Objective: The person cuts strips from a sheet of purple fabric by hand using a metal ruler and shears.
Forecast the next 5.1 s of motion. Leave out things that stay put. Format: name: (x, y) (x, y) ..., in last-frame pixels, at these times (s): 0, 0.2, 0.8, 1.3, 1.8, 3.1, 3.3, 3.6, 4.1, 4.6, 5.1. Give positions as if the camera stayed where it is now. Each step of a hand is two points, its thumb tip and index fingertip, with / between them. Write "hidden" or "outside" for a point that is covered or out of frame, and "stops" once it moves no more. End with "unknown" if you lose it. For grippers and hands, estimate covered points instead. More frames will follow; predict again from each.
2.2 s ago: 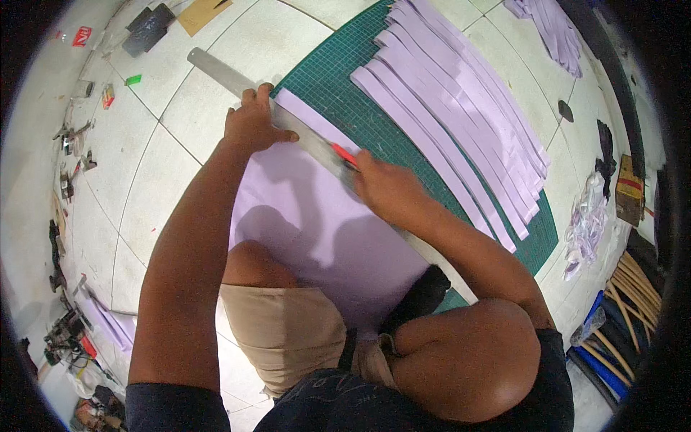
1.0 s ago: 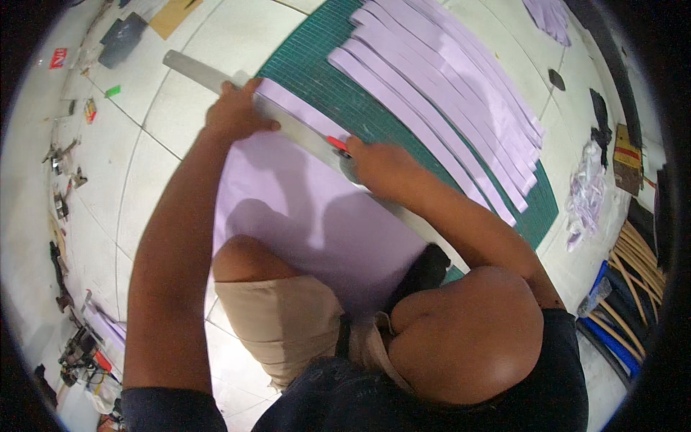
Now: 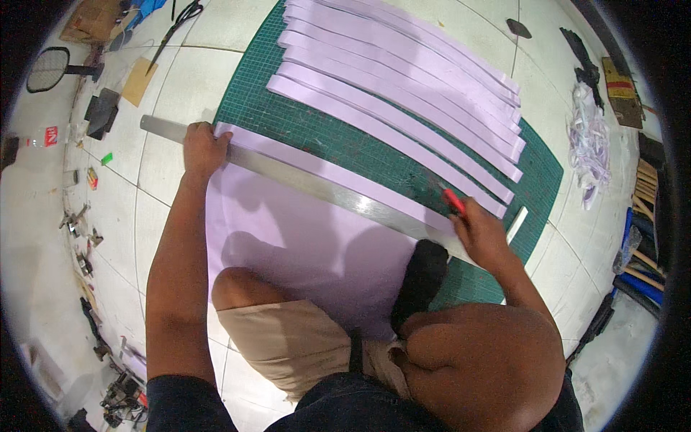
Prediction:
red utility knife: (453, 201) (380, 205) (239, 148) (295, 165) (477, 254) (464, 250) (468, 243) (489, 255) (450, 185) (477, 223) (500, 223)
purple fabric strip: (343, 176) (343, 176) (328, 163) (298, 149) (352, 175) (352, 179) (326, 171) (341, 167) (355, 172) (365, 166) (395, 161)
left hand: (226, 136)/(211, 132) (234, 134)/(222, 138) (226, 137)/(220, 134) (228, 128)/(226, 126) (224, 120)/(224, 120) (227, 117)/(225, 119) (193, 129)/(189, 115) (223, 121)/(215, 117) (269, 124)/(266, 120) (165, 92)/(172, 78) (270, 122)/(242, 113)
right hand: (455, 222)/(463, 211) (388, 224)/(397, 214) (261, 166)/(262, 154) (318, 179)/(312, 165) (491, 271)/(491, 260) (478, 264)/(476, 252) (485, 256)/(481, 247) (498, 262)/(500, 257) (432, 215)/(454, 171) (456, 239)/(476, 215) (485, 239)/(507, 222)

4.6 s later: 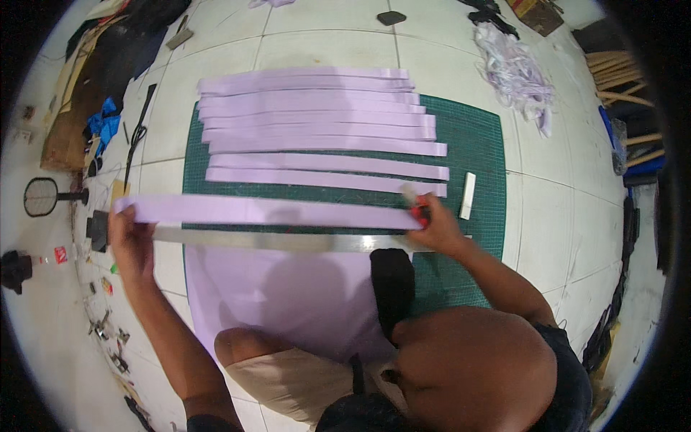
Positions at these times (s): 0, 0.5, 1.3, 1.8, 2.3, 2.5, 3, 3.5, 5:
red utility knife: (418, 211) (446, 199) (288, 12) (111, 154) (167, 167) (186, 148) (380, 108) (304, 171) (419, 237)
purple fabric strip: (270, 212) (319, 196) (342, 201) stops
left hand: (129, 211)/(130, 201) (217, 206)/(196, 206) (276, 383)/(269, 394) (280, 378)/(272, 391) (274, 379)/(266, 391) (272, 382)/(264, 394) (255, 380)/(249, 389) (357, 372)/(330, 365) (248, 264)/(212, 256)
right hand: (404, 234)/(414, 204) (441, 220)/(452, 194) (273, 46)/(300, 31) (123, 180)/(132, 146) (176, 194)/(188, 150) (196, 188)/(221, 139) (374, 129)/(389, 120) (304, 183)/(310, 178) (429, 254)/(426, 229)

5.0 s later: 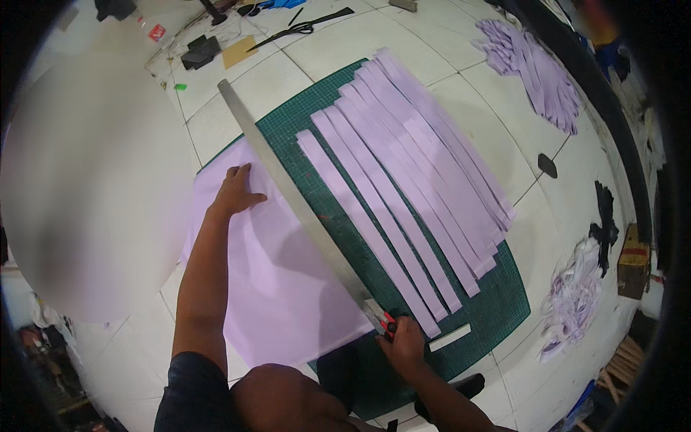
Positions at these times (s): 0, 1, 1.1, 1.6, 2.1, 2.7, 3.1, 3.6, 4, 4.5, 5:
long metal ruler: (300, 207) (273, 212) (290, 211) (310, 234) (310, 234) (310, 234) (310, 234) (310, 234) (310, 234) (310, 234) (318, 266)
red utility knife: (387, 323) (376, 326) (378, 328) (564, 219) (549, 188) (556, 185) (543, 184) (470, 320) (479, 333) (441, 265) (432, 281)
small white measuring strip: (450, 337) (450, 337) (450, 337) (450, 337) (450, 337) (450, 337) (450, 337) (446, 335) (450, 350) (396, 295) (395, 306)
left hand: (261, 201)/(245, 165) (263, 192)/(249, 165) (266, 193)/(252, 164) (301, 262)/(278, 221) (271, 272)/(258, 224) (280, 272)/(261, 225) (284, 269)/(267, 224) (301, 265)/(281, 219) (305, 268)/(284, 219) (310, 271)/(287, 221) (313, 268)/(290, 219)
right hand: (379, 341)/(397, 324) (365, 343)/(388, 327) (362, 344)/(388, 330) (561, 221)/(556, 229) (544, 182)/(534, 191) (556, 188)/(551, 190) (543, 192)/(546, 181) (467, 332)/(466, 316) (473, 345)/(470, 329) (420, 280)/(424, 269) (414, 294)/(422, 284)

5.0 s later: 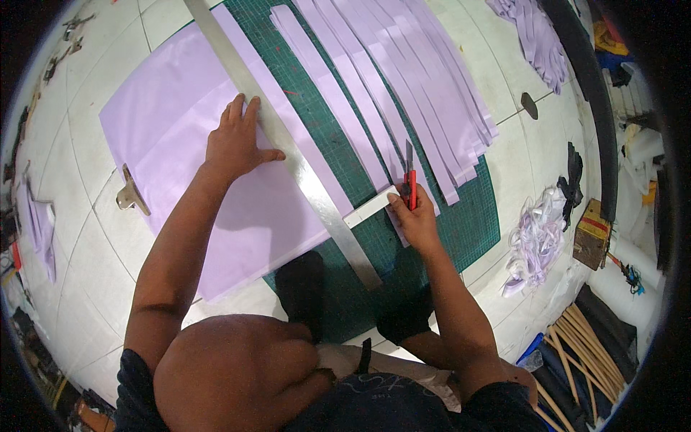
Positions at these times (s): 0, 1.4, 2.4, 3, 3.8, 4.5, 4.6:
long metal ruler: (286, 148) (233, 68) (239, 71) (267, 125) (271, 137) (273, 129) (273, 129)
red utility knife: (410, 186) outside outside (425, 157) (412, 198) (502, 225) (501, 233)
small white measuring strip: (369, 208) (237, 2) (236, 4) (372, 171) (369, 212) (471, 220) (471, 230)
left hand: (276, 158)/(254, 98) (213, 45)/(201, 36) (216, 45)/(204, 36) (210, 39)/(203, 34) (218, 76)/(204, 29) (228, 77)/(220, 42) (230, 82)/(227, 62)
right hand: (390, 197)/(397, 189) outside outside (396, 160)/(403, 160) (389, 203)/(397, 200) (493, 218)/(491, 220) (490, 228)/(488, 229)

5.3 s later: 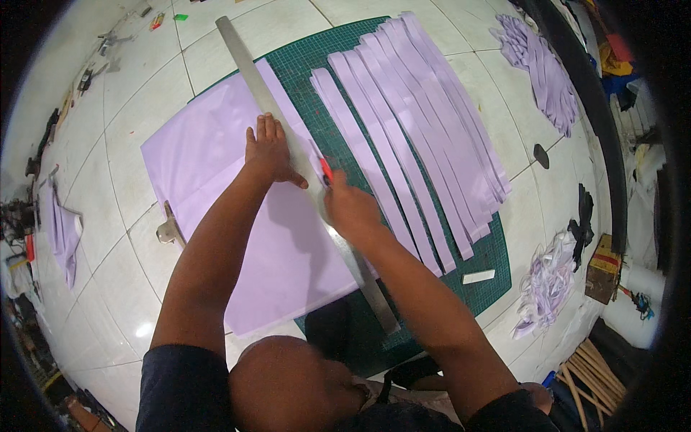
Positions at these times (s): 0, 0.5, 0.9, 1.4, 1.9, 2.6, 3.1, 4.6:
red utility knife: (325, 168) (311, 162) (353, 228) (393, 304) (327, 174) (313, 161) (311, 158) (314, 163)
left hand: (300, 188)/(273, 120) (300, 188)/(284, 117) stops
right hand: (333, 194)/(340, 181) (319, 182)/(323, 175) (360, 251)/(365, 239) (400, 322)/(405, 317) (331, 198)/(341, 188) (322, 184)/(327, 172) (317, 178)/(323, 170) (322, 186)/(327, 177)

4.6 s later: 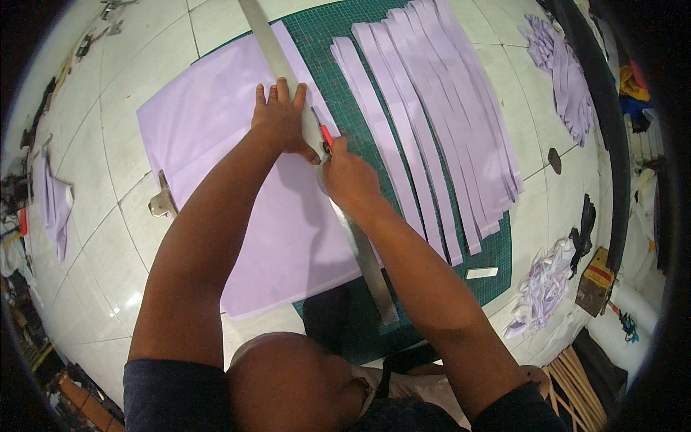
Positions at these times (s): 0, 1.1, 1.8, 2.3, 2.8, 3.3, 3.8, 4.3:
red utility knife: (326, 137) (410, 292) (385, 214) (386, 212) (404, 217) (404, 240) (374, 147) (285, 42)
purple fabric strip: (324, 114) (324, 114) (324, 114) (337, 142) (337, 142) (332, 128) (305, 82) (305, 82)
left hand: (310, 164)/(301, 82) (302, 161)/(295, 82) (309, 163)/(299, 84) (310, 162)/(300, 83) (314, 163)/(304, 82) (316, 153)/(296, 74) (287, 107)/(262, 47) (285, 101)/(265, 44)
right hand: (333, 163)/(339, 153) (409, 312)/(419, 303) (366, 233)/(385, 224) (365, 233)/(387, 224) (376, 232)/(393, 221) (390, 251)/(413, 244) (369, 165)/(381, 158) (284, 69)/(297, 55)

